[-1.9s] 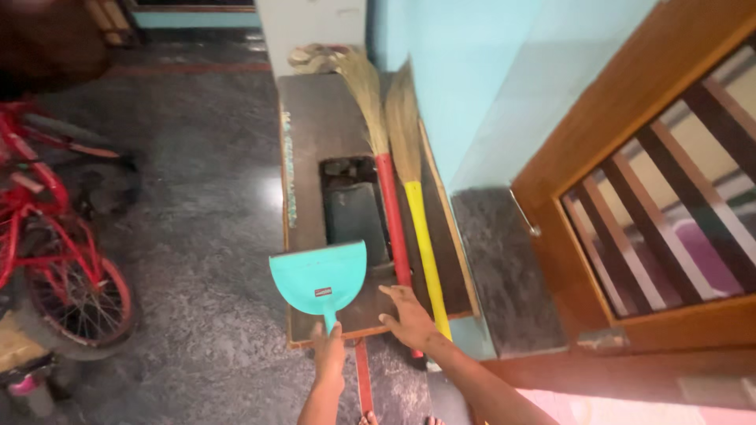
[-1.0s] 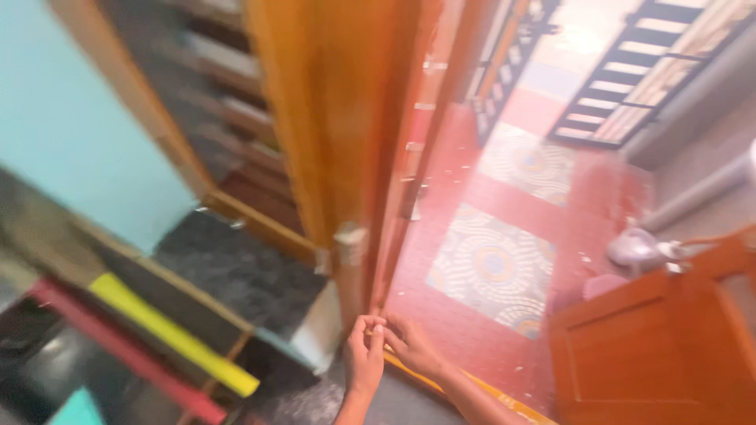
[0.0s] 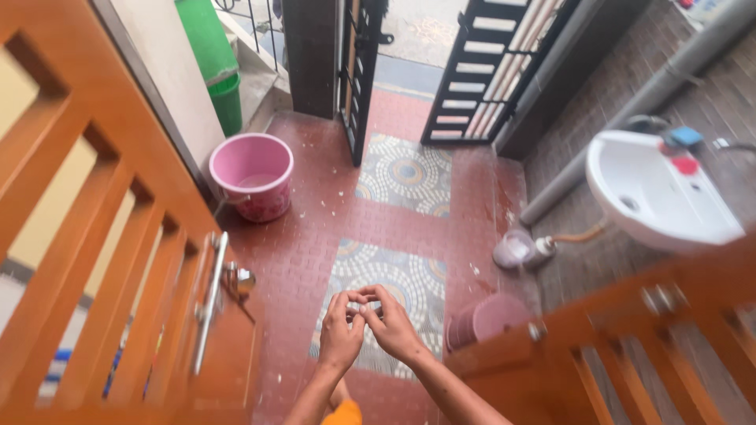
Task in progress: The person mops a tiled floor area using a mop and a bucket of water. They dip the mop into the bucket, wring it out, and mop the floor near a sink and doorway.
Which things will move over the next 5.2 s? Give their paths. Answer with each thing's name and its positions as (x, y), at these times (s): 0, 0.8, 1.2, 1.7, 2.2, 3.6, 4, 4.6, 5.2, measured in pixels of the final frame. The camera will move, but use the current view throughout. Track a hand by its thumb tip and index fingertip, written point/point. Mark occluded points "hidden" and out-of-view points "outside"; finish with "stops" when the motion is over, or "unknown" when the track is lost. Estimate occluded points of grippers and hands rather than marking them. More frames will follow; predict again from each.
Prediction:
slatted wooden door with steel bolt: (118, 260) outside (77, 340) (235, 407) (235, 407) hidden hidden hidden hidden
green cloth mop with green-tipped blue handle: hidden hidden hidden (72, 259) (72, 259) outside outside outside outside
blue floor squeegee: hidden hidden hidden (24, 267) (24, 267) outside outside outside outside
black-and-white duster mop with blue handle: hidden hidden hidden (4, 368) (4, 368) outside outside outside (25, 341)
left hand: (358, 313)/(361, 301) (227, 230)/(216, 228) (251, 241)/(243, 245) (285, 245)/(285, 253) (106, 273)/(109, 277) outside outside outside outside
right hand: (364, 310)/(362, 296) (256, 193)/(246, 180) (268, 189)/(252, 185) (259, 224)/(250, 230) (137, 239)/(127, 247) outside outside outside outside

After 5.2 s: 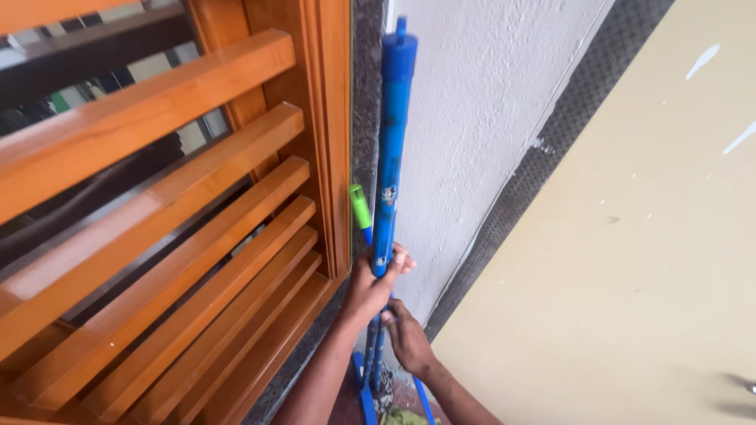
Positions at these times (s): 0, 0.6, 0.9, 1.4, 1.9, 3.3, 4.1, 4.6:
blue floor squeegee: (382, 262) (379, 208) (341, 81) outside outside outside (392, 324) outside
black-and-white duster mop with blue handle: (380, 331) (416, 207) (459, 91) outside outside outside (355, 150) (355, 150)
left hand: (403, 251)/(405, 255) (410, 202)/(404, 173) (384, 81)/(371, 89) outside outside outside (411, 280)/(436, 256) outside
right hand: (387, 311)/(388, 304) (392, 271)/(391, 267) (441, 144)/(459, 109) outside outside outside (400, 357)/(386, 332) outside

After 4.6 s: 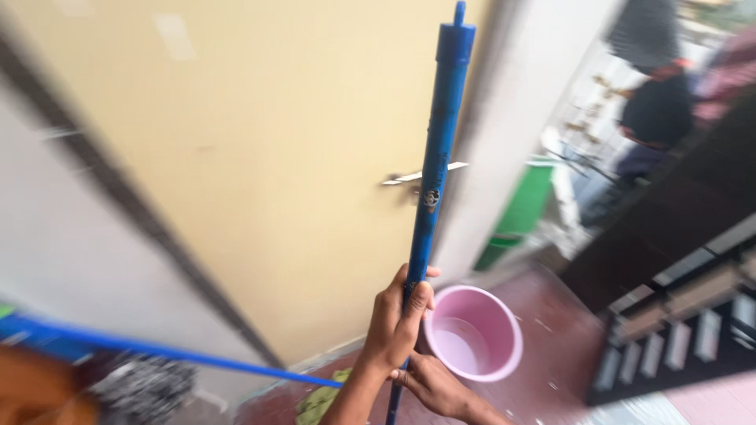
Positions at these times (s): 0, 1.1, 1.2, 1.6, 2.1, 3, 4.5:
blue floor squeegee: (416, 281) (720, 244) (717, 227) (699, 152) (680, 103) (678, 125) (609, 168)
left hand: (427, 281)/(435, 273) (660, 224)/(658, 220) (655, 218)/(652, 217) (639, 190)/(635, 189) (627, 154)/(625, 153) (633, 151)/(631, 151) (527, 320)/(523, 315)
right hand: (394, 373)/(395, 363) (686, 241)/(696, 249) (682, 225)/(696, 233) (664, 155)/(679, 164) (647, 111)/(661, 118) (651, 134)/(672, 140) (529, 321)/(520, 324)

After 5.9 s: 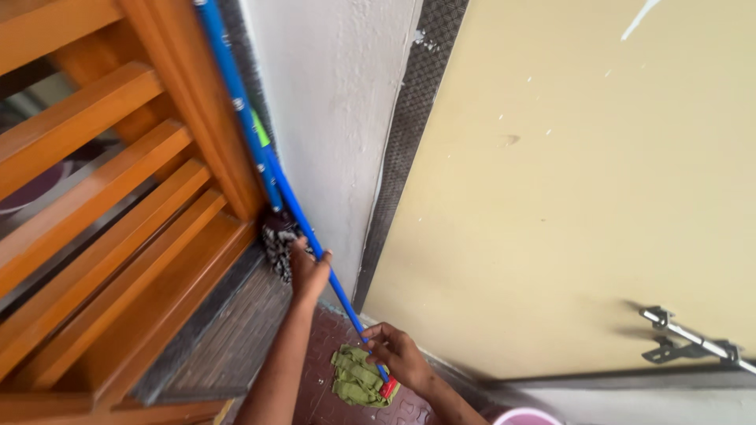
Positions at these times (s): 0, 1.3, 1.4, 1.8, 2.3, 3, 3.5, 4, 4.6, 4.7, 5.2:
green cloth mop with green-tipped blue handle: (321, 257) outside outside outside outside outside outside outside outside outside outside
left hand: (328, 250)/(304, 236) outside outside outside outside outside outside outside outside outside outside
right hand: (371, 341)/(365, 336) outside outside outside outside outside outside outside outside outside outside

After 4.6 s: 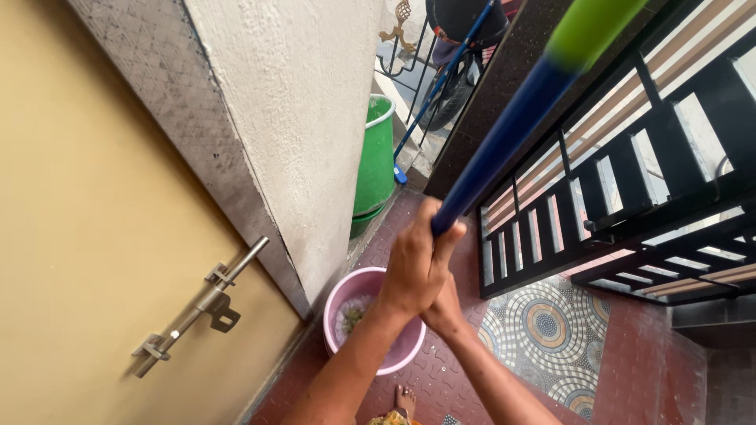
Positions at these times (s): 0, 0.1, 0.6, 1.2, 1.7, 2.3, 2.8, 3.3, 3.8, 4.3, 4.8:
green cloth mop with green-tipped blue handle: (444, 221) (443, 216) (418, 293) (472, 232) (452, 244) (447, 232) (489, 207) (546, 201) (533, 200) (535, 212) (524, 192)
left hand: (457, 229)/(444, 230) (459, 223)/(445, 221) (424, 301)/(410, 301) (513, 252)/(501, 244) (413, 320)/(400, 297) (471, 256)/(451, 249) (352, 288)/(349, 289) (368, 301)/(389, 293) (362, 294)/(372, 291) (363, 287)/(368, 287) (362, 289)/(367, 293)
right hand: (405, 278)/(408, 270) (403, 280)/(406, 265) (394, 325)/(392, 314) (400, 325)/(396, 309) (437, 264)/(441, 255) (405, 305)/(407, 288) (413, 275)/(417, 269) (451, 264)/(453, 259) (441, 272)/(450, 260) (436, 275)/(444, 266) (437, 276)/(445, 273)

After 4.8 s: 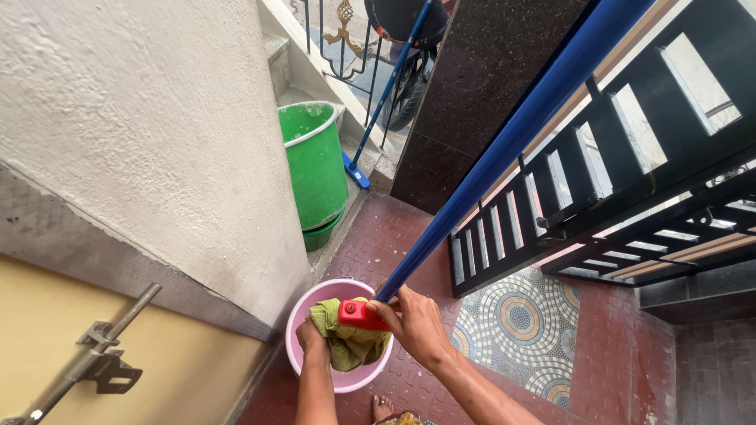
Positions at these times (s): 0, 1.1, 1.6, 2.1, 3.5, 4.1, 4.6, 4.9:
green cloth mop with green-tipped blue handle: (467, 198) (339, 278) outside outside outside outside outside outside
left hand: (315, 310)/(323, 313) (362, 353)/(370, 344) outside outside outside outside outside outside
right hand: (368, 304)/(380, 297) (354, 357)/(356, 350) outside outside outside outside outside outside

